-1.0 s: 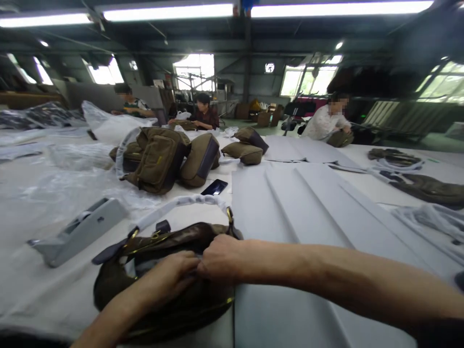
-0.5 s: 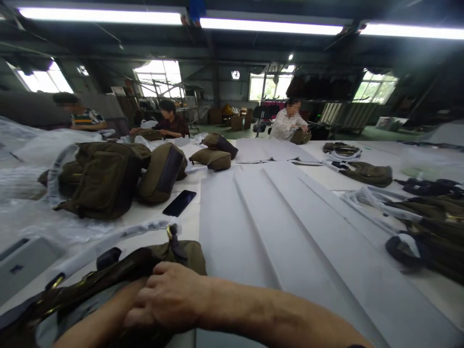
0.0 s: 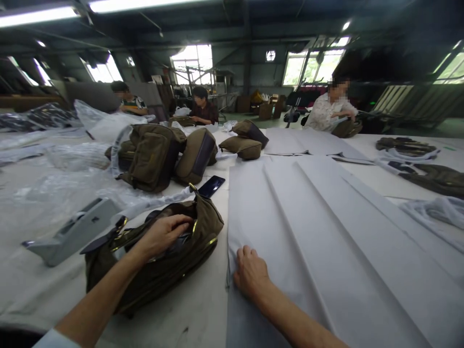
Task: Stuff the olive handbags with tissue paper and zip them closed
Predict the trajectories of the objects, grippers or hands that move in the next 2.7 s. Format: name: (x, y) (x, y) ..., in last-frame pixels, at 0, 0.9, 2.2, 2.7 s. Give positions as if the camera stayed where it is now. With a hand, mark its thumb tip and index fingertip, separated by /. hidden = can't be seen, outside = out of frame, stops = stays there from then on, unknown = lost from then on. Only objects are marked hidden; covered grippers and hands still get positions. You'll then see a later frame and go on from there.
large white tissue paper sheet: (330, 246) (321, 243) (308, 232) (305, 219)
left hand: (191, 223)/(197, 222) (224, 274)/(226, 267) (240, 296)/(243, 292) (253, 296)/(250, 275)
right hand: (242, 270)/(240, 259) (242, 247)/(239, 245) (277, 231)/(276, 224) (276, 227)/(275, 216)

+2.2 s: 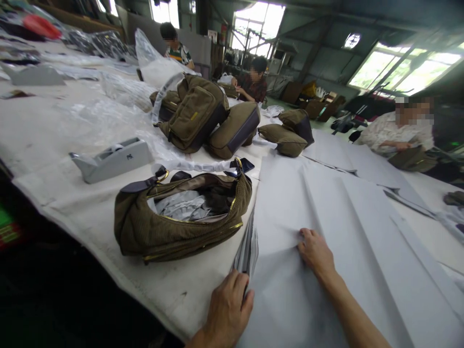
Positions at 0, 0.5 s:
large white tissue paper sheet: (337, 261) (336, 245)
left hand: (246, 290)/(250, 289) (259, 297)/(263, 277)
right hand: (300, 244)/(299, 235) (297, 238)/(299, 226)

